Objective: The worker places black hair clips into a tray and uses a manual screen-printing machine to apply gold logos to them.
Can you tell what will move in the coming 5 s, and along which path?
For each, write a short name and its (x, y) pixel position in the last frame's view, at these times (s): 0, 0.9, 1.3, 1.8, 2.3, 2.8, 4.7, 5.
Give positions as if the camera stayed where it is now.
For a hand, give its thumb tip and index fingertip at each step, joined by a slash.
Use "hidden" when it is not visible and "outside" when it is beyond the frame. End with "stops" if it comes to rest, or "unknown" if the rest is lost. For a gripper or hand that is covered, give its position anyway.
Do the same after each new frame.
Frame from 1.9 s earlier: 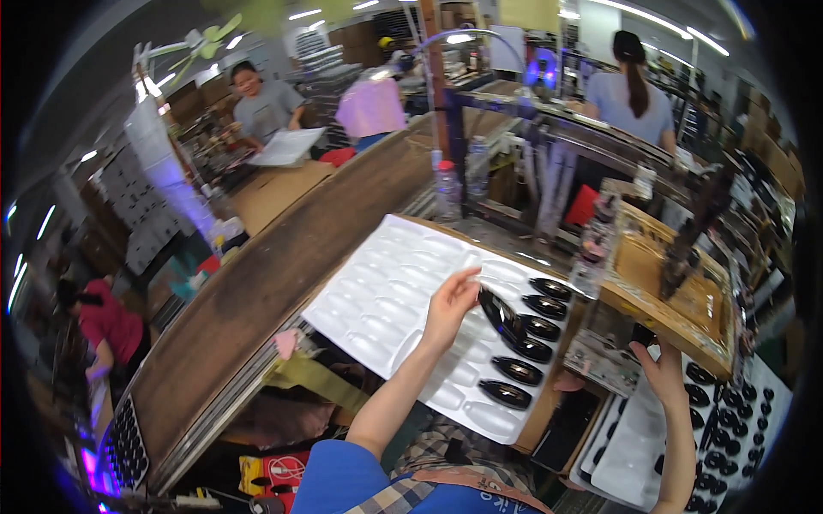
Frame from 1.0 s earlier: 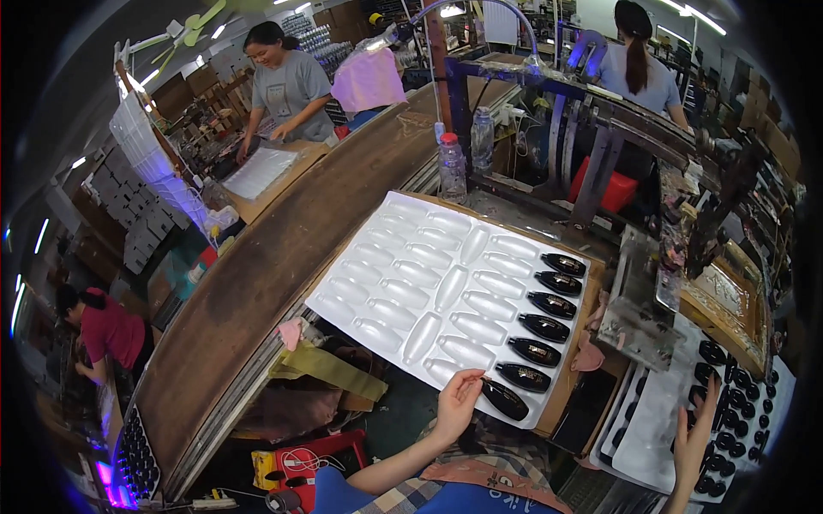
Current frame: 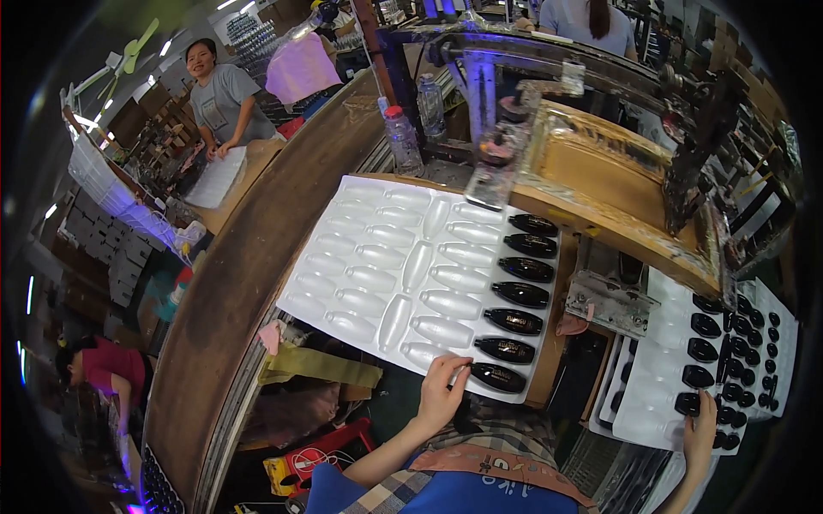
black oval plastic piece: (629, 269) (629, 269) (629, 269) hidden hidden hidden (485, 212) (477, 212)
black oval plastic piece: (689, 403) (688, 406) (695, 403) (693, 347) (654, 285) (622, 265) (638, 291) (645, 289)
left hand: (466, 370)/(466, 359) (460, 376)/(463, 369) (493, 312)/(503, 299) (577, 222)/(586, 206) (546, 166)/(554, 148) (435, 179)/(433, 171) (453, 202)/(451, 199) (453, 206)/(452, 203)
right hand: (693, 422)/(705, 391) (691, 425)/(704, 397) (696, 424)/(712, 401) (686, 373)/(707, 336) (647, 295)/(660, 252) (616, 278)/(628, 244) (622, 291)/(637, 265) (634, 293)/(646, 265)

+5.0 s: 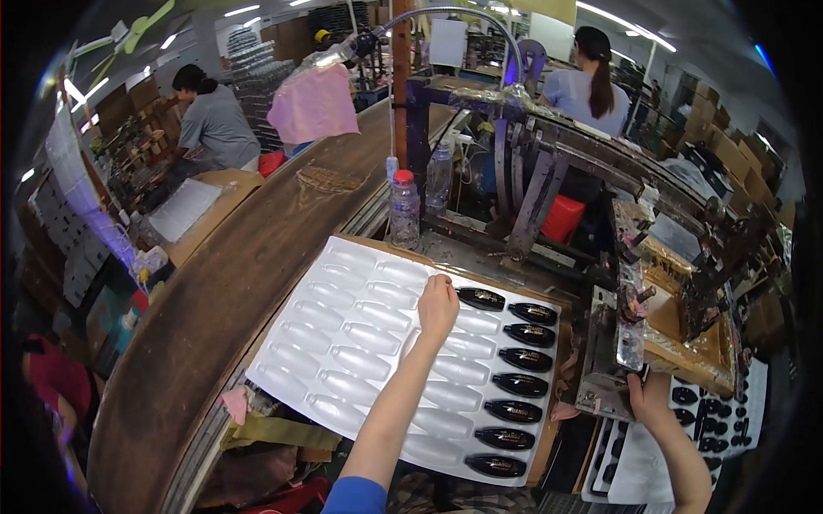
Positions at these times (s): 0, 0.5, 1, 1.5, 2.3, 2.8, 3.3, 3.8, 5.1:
black oval plastic piece: (639, 374) (640, 371) (636, 370) (634, 372) (637, 377) hidden hidden hidden (474, 316)
left hand: (449, 286)/(448, 283) (453, 286)/(453, 279) (449, 288)/(448, 278) (446, 291)/(448, 278) (446, 291)/(453, 280) (439, 286)/(442, 275) (466, 271)/(467, 253) (562, 303)/(560, 291) (447, 298)/(440, 297)
right hand: (630, 378)/(641, 352) (625, 377)/(644, 345) (621, 376)/(645, 345) (620, 375)/(637, 350) (620, 374)/(633, 351) (663, 433)/(693, 395) (675, 454)/(689, 429) (687, 447)/(703, 420) (675, 416)/(691, 397)

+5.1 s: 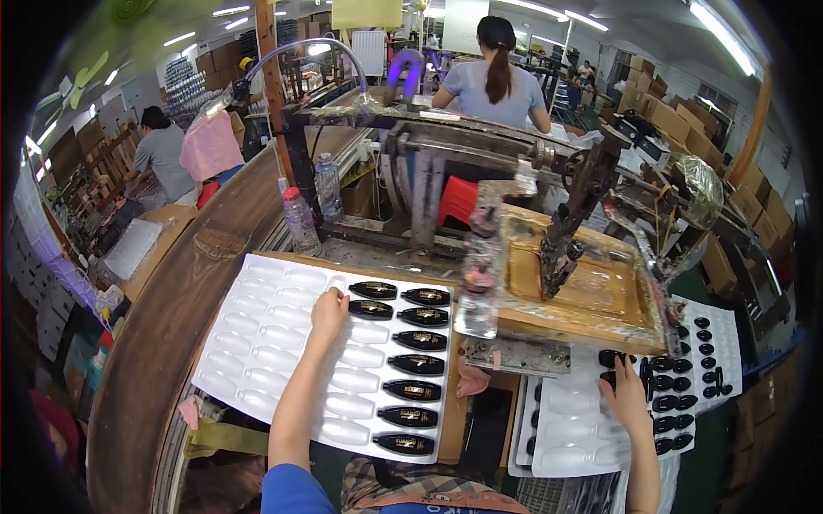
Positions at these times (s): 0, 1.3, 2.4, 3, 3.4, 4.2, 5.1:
black oval plastic piece: hidden (359, 317) (364, 350) stops
black oval plastic piece: (608, 380) (600, 354) hidden (374, 320) (354, 348) hidden (354, 371)
black oval plastic piece: (608, 359) hidden (605, 358) (536, 344) hidden hidden (350, 370)
left hand: (346, 296)/(340, 296) (331, 295)/(334, 298) (452, 285)/(457, 271) (340, 302)/(337, 285) (322, 343)/(318, 335) (460, 304)/(462, 285) (314, 362)/(312, 353)
right hand: (605, 382)/(621, 360) (580, 356)/(588, 332) (591, 372)/(607, 342) (511, 354)/(520, 329) (602, 349)/(605, 336) (600, 358)/(616, 325) (582, 346)/(587, 326)

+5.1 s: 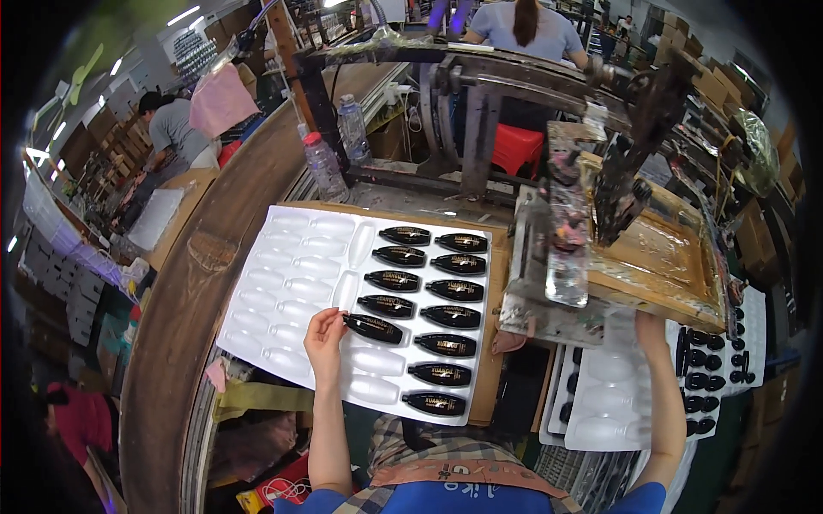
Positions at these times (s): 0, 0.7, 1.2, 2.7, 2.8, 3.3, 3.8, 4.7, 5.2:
black oval plastic piece: (374, 328) (369, 345) (364, 364) stops
black oval plastic piece: hidden hidden (643, 321) hidden hidden hidden hidden (338, 386) (365, 394)
black oval plastic piece: hidden hidden hidden (675, 408) (675, 408) (684, 409) (615, 308) (555, 288) (555, 288)
left hand: (338, 318)/(336, 308) (380, 295)/(382, 279) (506, 237)/(507, 217) (349, 338)/(346, 320) (382, 312)/(385, 295) (513, 238)/(521, 230) (458, 213)/(463, 198) (308, 368)/(306, 358) (335, 385)/(335, 378)
right hand: (620, 306)/(626, 284) (655, 289)/(661, 266) (635, 332)/(651, 303) (662, 432)/(682, 427) (665, 428)/(683, 425) (677, 425)/(689, 418) (606, 330)/(619, 296) (552, 311)/(581, 265) (544, 311)/(571, 266)

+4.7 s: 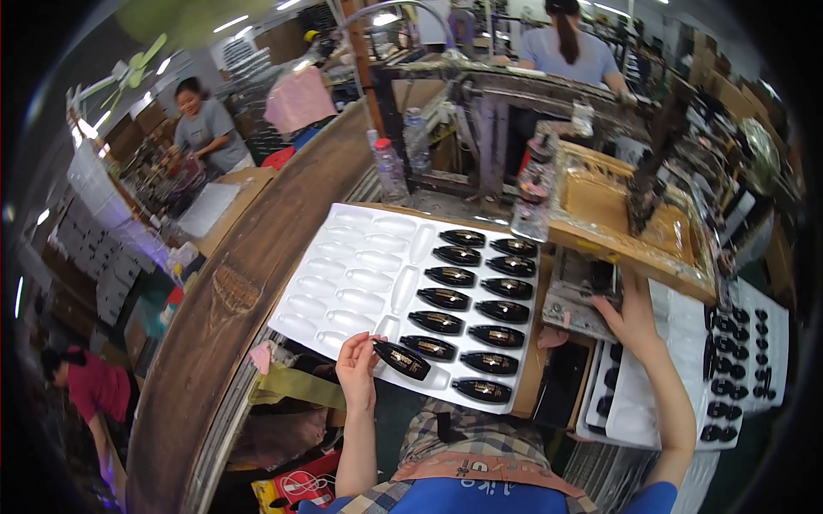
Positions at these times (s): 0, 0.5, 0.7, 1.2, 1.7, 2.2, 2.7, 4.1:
black oval plastic piece: (401, 359) (421, 372) stops
black oval plastic piece: (602, 276) (602, 276) (602, 276) (602, 276) (602, 276) hidden hidden (424, 220)
black oval plastic piece: (710, 356) (710, 356) (710, 356) (710, 356) (710, 356) (710, 356) (710, 354) (620, 294)
left hand: (369, 345)/(368, 336) (391, 367)/(391, 360) (391, 367)/(390, 358) (477, 363)/(448, 316) (456, 356)/(446, 370) (474, 344)/(478, 332) (516, 276)/(519, 261) (400, 225)/(401, 222)
right hand: (598, 300)/(623, 261) (591, 301)/(615, 261) (592, 302)/(616, 262) (593, 302)/(616, 262) (602, 307)/(624, 264) (701, 387)/(718, 365) (708, 369)/(724, 352) (608, 302)/(615, 283)

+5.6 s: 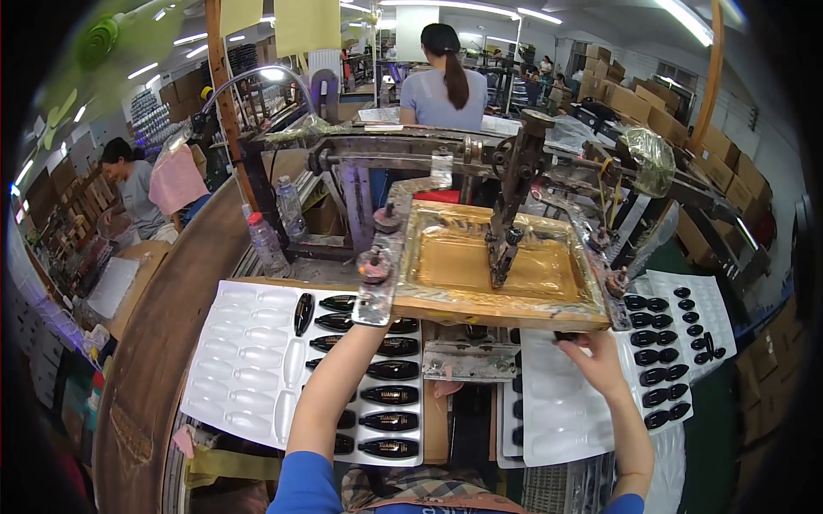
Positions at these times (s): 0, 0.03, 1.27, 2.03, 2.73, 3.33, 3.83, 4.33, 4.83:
black oval plastic piece: (656, 419) (656, 419) hidden hidden hidden (623, 386) (616, 382) (603, 367) (610, 366)
left hand: (415, 286)/(418, 275) (413, 284)/(416, 273) (295, 387)/(285, 377) (277, 382)/(277, 373) (280, 381)/(276, 371) (289, 378)/(267, 360) (254, 331)/(222, 309) (348, 334)/(362, 315) (448, 286)/(449, 270)
right hand: (570, 343)/(569, 321) (559, 343)/(560, 320) (601, 374)/(614, 348) unknown

